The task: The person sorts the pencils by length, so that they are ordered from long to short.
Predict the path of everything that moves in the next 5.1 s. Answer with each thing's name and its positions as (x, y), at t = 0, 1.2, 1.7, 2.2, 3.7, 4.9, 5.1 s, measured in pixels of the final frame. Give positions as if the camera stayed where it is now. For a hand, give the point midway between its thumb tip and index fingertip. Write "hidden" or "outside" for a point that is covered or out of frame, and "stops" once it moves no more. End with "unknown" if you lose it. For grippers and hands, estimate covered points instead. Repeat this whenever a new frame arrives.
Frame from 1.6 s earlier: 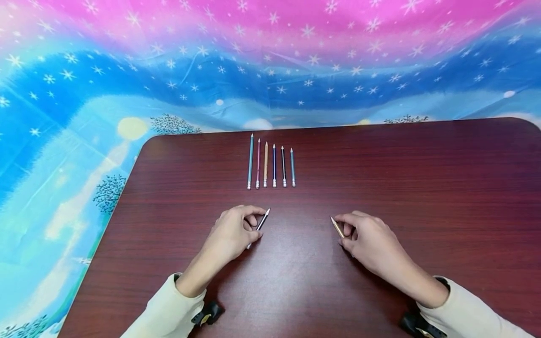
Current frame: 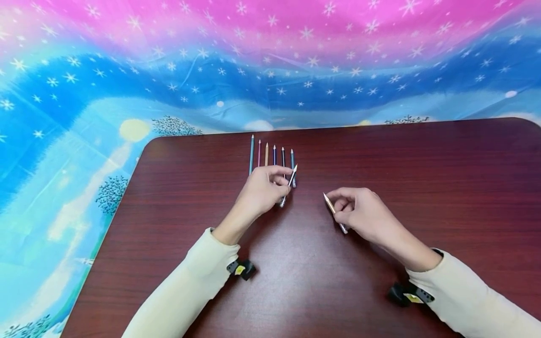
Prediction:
short dark pencil: (289, 186) (306, 168) (307, 169) (304, 169) stops
short yellow pencil: (336, 214) (338, 202) (338, 202) (337, 201) (336, 199) (317, 174) (312, 172)
left hand: (293, 181) (310, 160) (312, 163) (310, 169) (308, 163) stops
right hand: (334, 208) (338, 196) (338, 195) (337, 195) (337, 194) (318, 169) (315, 167)

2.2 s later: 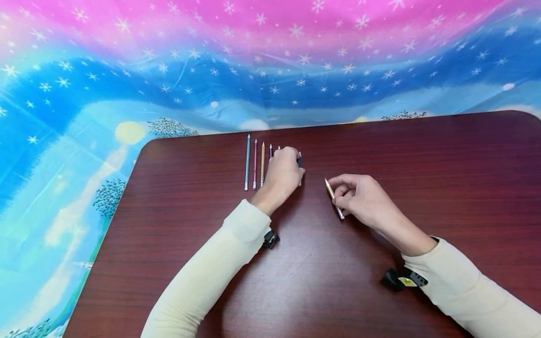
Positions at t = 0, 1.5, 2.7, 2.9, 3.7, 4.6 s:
short yellow pencil: (334, 199) (332, 198) (313, 172) (309, 170) stops
right hand: (334, 193) (333, 192) (314, 167) (311, 165) stops

